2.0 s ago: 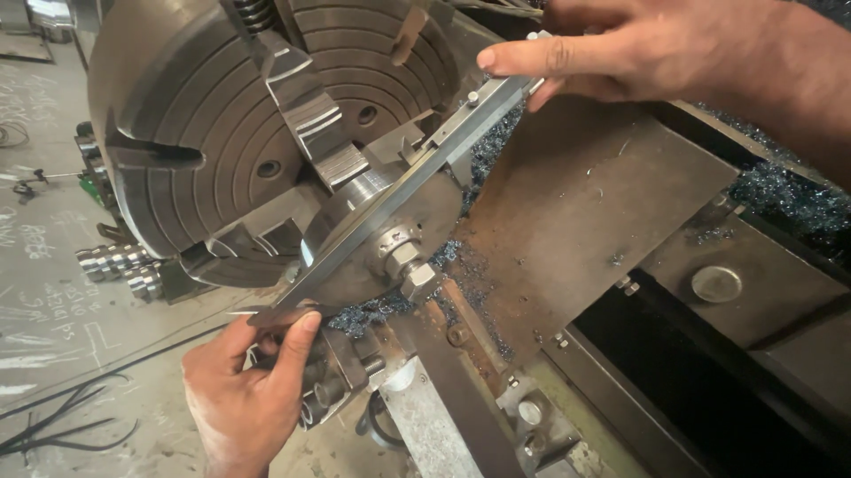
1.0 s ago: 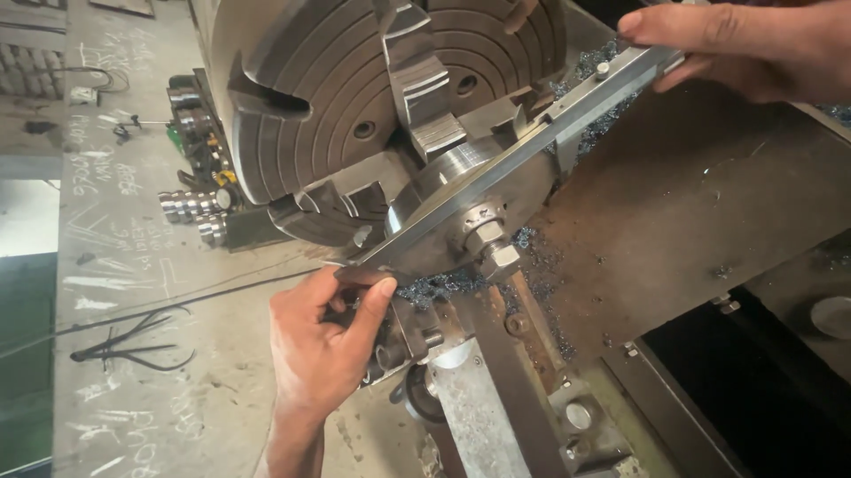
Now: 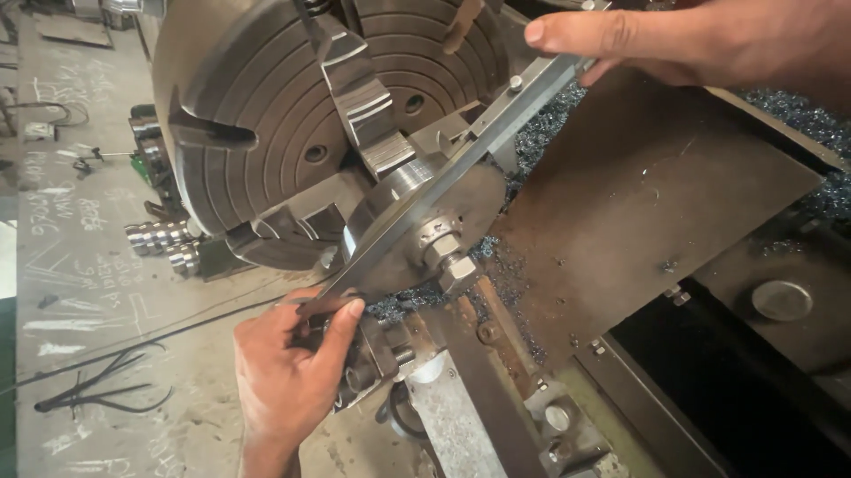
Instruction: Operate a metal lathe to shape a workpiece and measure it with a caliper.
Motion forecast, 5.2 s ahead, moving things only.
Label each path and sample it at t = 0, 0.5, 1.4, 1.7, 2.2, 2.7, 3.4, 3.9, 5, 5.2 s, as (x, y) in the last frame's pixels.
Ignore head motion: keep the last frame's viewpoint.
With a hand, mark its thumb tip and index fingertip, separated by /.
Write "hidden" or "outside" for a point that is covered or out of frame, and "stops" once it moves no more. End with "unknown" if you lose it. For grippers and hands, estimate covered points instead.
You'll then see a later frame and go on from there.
right hand: (559, 51)/(602, 81) (554, 62)/(581, 88) (575, 84)/(555, 30) (578, 86)/(559, 36) (584, 76)/(562, 37) (583, 84)/(563, 43) (576, 81)/(557, 27) (606, 70)/(576, 43) (605, 117)/(548, 84) (597, 118)/(539, 84)

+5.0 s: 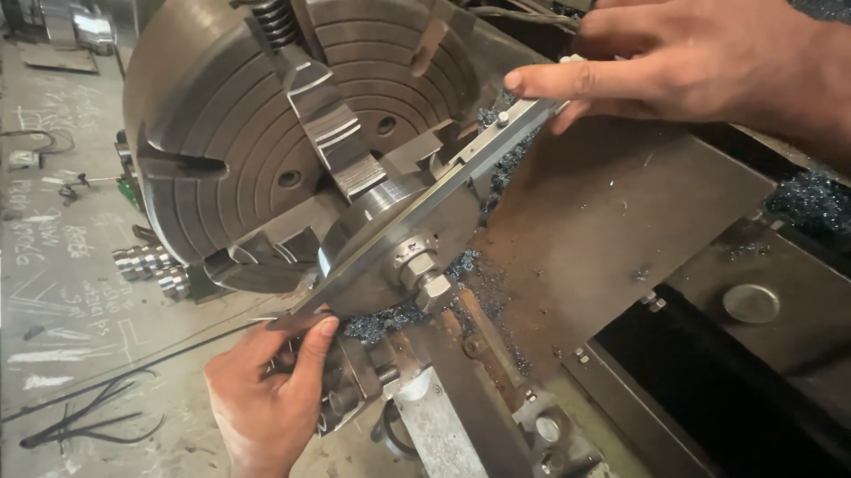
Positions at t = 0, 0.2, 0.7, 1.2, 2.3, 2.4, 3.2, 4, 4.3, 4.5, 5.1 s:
right hand: (577, 126)/(518, 96) (568, 127)/(510, 97) (562, 105)/(536, 72) (580, 113)/(520, 88) (574, 125)/(510, 93) (571, 125)/(505, 92) (569, 119)/(502, 87) (564, 120)/(503, 86) (567, 120)/(508, 92) (568, 117)/(513, 89) (574, 119)/(511, 89)

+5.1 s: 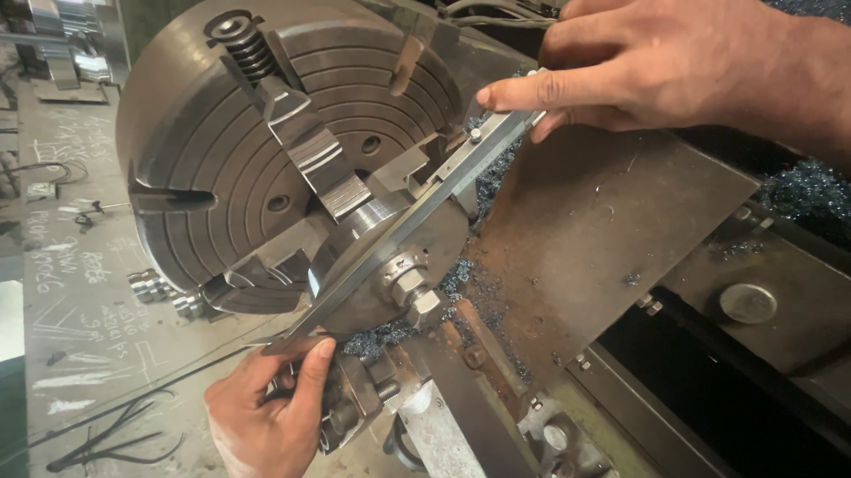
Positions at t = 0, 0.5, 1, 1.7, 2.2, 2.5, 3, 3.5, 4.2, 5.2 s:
long steel vernier caliper: (416, 216) (412, 216) (410, 218) (466, 172) (444, 129) (448, 270) outside outside outside outside
small cross-slide handwheel with dial: (404, 449) (404, 449) (404, 449) (404, 449) (404, 449) (404, 449) (404, 449) (404, 449) (404, 449) (473, 385)
left hand: (327, 345)/(315, 334) (323, 344)/(312, 333) (323, 343)/(313, 335) (310, 345)/(302, 340) (299, 357)/(301, 343) (324, 404)/(326, 383) (305, 420)/(324, 385) (281, 419)/(299, 374) (142, 438)/(137, 419) (483, 409)/(483, 398)
right hand: (555, 138)/(489, 113) (554, 132)/(487, 111) (549, 140)/(483, 114) (551, 147)/(487, 107) (543, 116)/(410, 29) (420, 389)/(264, 334) outside outside outside outside

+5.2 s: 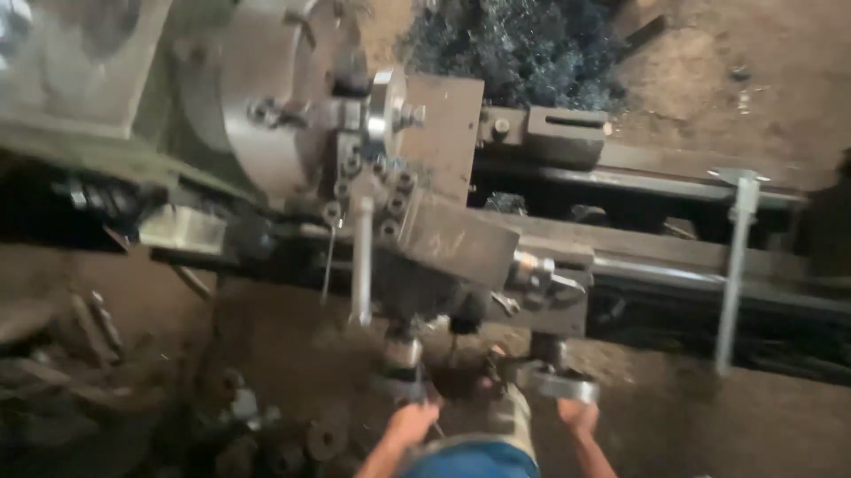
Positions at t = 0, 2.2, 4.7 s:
long steel vernier caliper: (735, 266) (735, 266) (740, 233)
large steel carriage handwheel: (558, 385) (630, 384) (630, 384)
small cross-slide handwheel with dial: (404, 389) (464, 394) (465, 382)
left hand: (424, 402)/(416, 402) (462, 410)/(455, 408) (407, 385)/(400, 384)
right hand: (562, 390)/(571, 381) (548, 398)/(564, 399) (740, 289)/(726, 298)

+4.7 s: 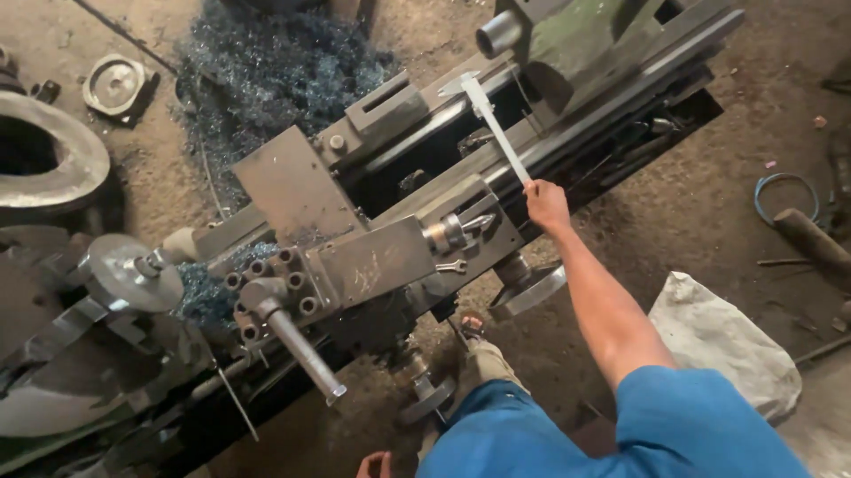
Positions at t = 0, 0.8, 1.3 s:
long steel vernier caliper: (500, 137) (434, 161) (427, 173)
left hand: (388, 447)/(382, 451) outside outside
right hand: (526, 181)/(527, 191) (467, 209)/(471, 206) (545, 323)/(566, 272)

